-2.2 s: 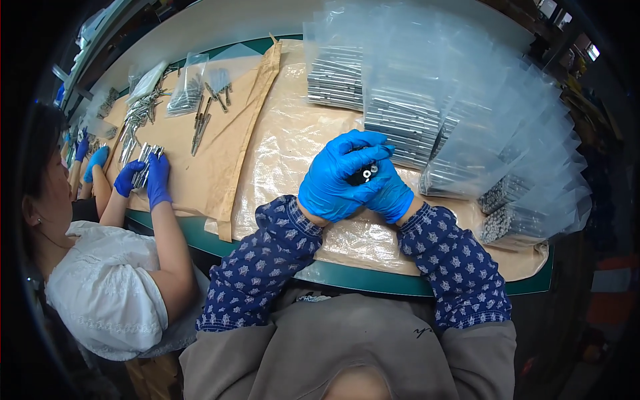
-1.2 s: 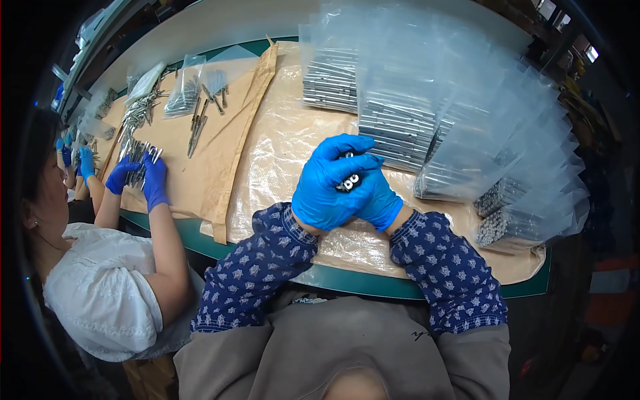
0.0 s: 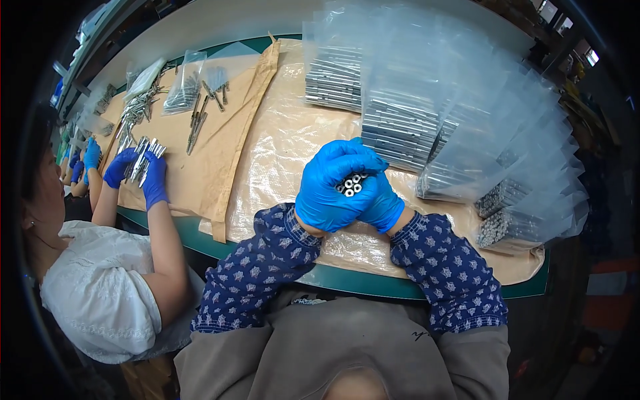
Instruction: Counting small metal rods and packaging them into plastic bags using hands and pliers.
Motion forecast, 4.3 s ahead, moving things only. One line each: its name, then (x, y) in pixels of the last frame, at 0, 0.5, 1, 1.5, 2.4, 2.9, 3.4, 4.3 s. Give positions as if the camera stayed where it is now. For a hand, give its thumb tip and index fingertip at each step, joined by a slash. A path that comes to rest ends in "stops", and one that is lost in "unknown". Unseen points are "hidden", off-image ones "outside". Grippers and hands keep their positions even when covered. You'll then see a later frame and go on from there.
bundle of metal rods: (351, 185) (351, 173) (355, 190) (355, 191) (357, 192) (359, 197) (366, 197) (363, 203)
left hand: (370, 177)/(377, 160) (383, 200)/(351, 111) (370, 219)/(376, 168) (344, 222)/(383, 160) (380, 210)/(374, 177) (381, 210)/(371, 178) (386, 211)/(372, 179) (383, 219)/(371, 179)
right hand: (331, 187)/(328, 162) (331, 196)/(326, 169) (335, 226)/(326, 193) (335, 222)/(327, 190) (343, 238)/(337, 194) (345, 239)/(336, 196) (350, 243)/(338, 206) (347, 243)/(337, 196)

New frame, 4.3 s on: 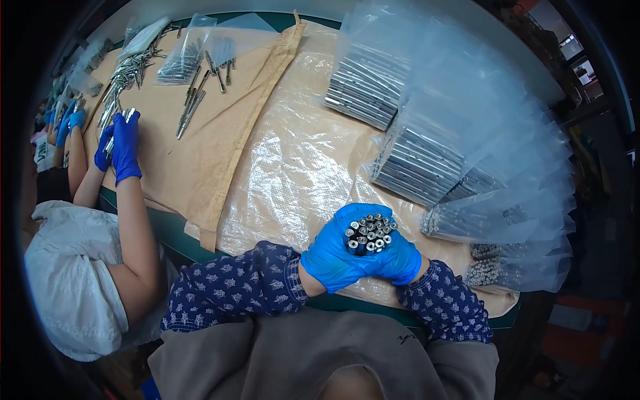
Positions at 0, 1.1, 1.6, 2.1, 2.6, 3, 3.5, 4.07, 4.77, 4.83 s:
bundle of metal rods: (369, 234) (374, 241) (371, 240) (372, 233) (375, 242) (389, 252) (390, 263) (388, 246) (380, 237) (376, 237)
left hand: (389, 256)/(383, 211) (388, 259)/(389, 215) (401, 279)/(406, 183) (396, 260)/(388, 211) (396, 269)/(389, 214) (400, 276)/(392, 222) (398, 286)/(397, 233) (405, 274)/(395, 222) (391, 277)/(394, 213) (386, 272)/(394, 199)
right hand: (346, 271)/(340, 218) (349, 277)/(339, 226) (373, 253)/(377, 233) (361, 269)/(346, 229) (364, 283)/(345, 233) (377, 242)/(364, 235) (369, 289)/(353, 265) (374, 285)/(353, 259) (361, 280)/(346, 240) (359, 275)/(344, 235)

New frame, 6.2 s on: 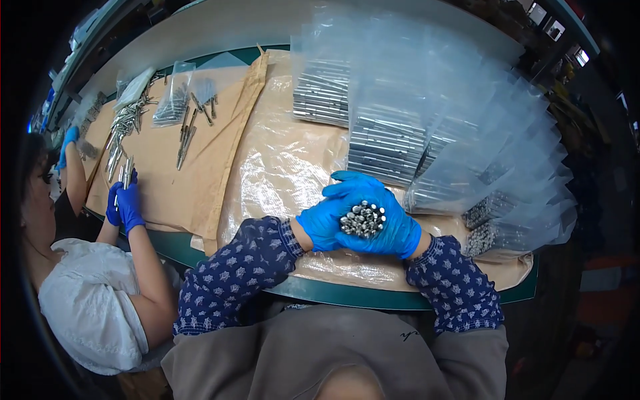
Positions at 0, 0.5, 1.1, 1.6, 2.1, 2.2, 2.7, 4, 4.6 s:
bundle of metal rods: (363, 220) (361, 216) (364, 205) (359, 208) (352, 200) (351, 201) (304, 187) (290, 202) hidden
smaller bunch of metal rods: hidden hidden hidden hidden hidden hidden (391, 203) (361, 222) (377, 221)
left hand: (360, 239)/(373, 203) (361, 239)/(376, 202) (366, 228)/(378, 194) (364, 229)/(372, 200) (353, 217)/(357, 201) (351, 218)/(355, 203) (318, 180)/(325, 168) (277, 192)/(315, 162) unknown
right hand: (337, 240)/(335, 204) (335, 232)/(338, 191) (333, 223)/(343, 185) (338, 229)/(337, 188) (345, 213)/(338, 188) (346, 210)/(341, 183) (356, 199)/(351, 186) (373, 212)/(339, 197) (410, 186)/(351, 181)

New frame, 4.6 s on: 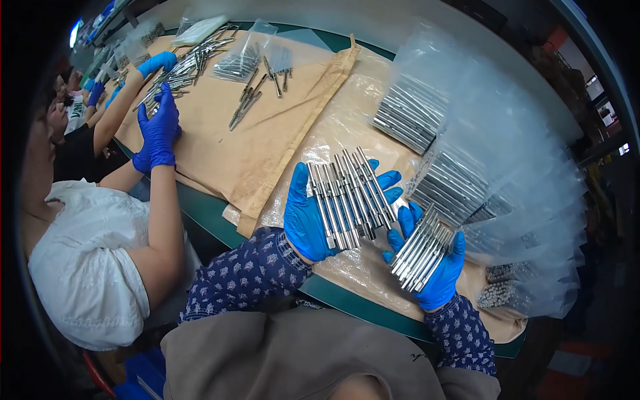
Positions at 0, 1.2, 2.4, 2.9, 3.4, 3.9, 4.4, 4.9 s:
smaller bunch of metal rods: (424, 250) (416, 259) (414, 251) (410, 253) (409, 253) (405, 255) (403, 251) (403, 257)
right hand: (464, 228)/(413, 205) (471, 240)/(405, 212) (419, 256)/(392, 220) (417, 263)/(383, 224) (422, 265)/(383, 223) (411, 267)/(381, 223) (427, 252)/(383, 220) (445, 235)/(389, 222)

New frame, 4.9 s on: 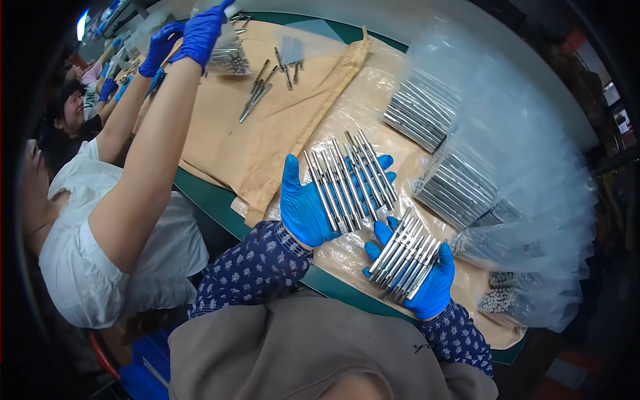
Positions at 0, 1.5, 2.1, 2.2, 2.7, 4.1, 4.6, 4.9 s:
bundle of metal rods: (349, 183) (346, 194) (345, 194) (344, 192) (343, 198) (336, 190) stops
smaller bunch of metal rods: (405, 257) hidden (404, 256) (405, 256) (426, 259) (416, 252) (420, 258) (414, 257)
left hand: (287, 150)/(370, 146) (325, 207)/(371, 156) (304, 188)/(365, 160) (295, 179)/(369, 158) (323, 186)/(375, 162) (314, 178)/(359, 153) unknown

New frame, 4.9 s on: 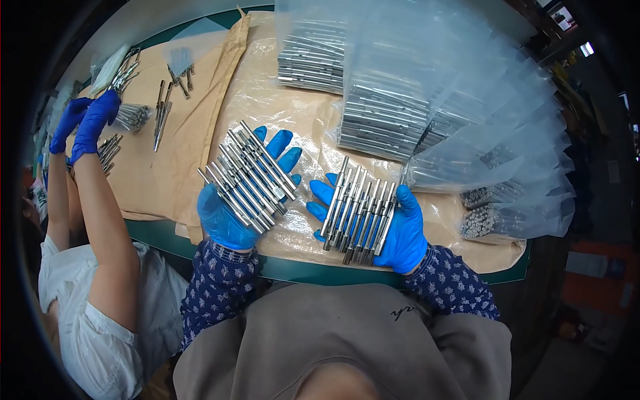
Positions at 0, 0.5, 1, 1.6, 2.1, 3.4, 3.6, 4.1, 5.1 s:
bundle of metal rods: (247, 178) (248, 178) (250, 179) (252, 179) (254, 179) (275, 208) (274, 211) (268, 175) (356, 192)
right hand: (407, 176)/(331, 175) (422, 179)/(332, 176) (411, 173)/(327, 174) unknown

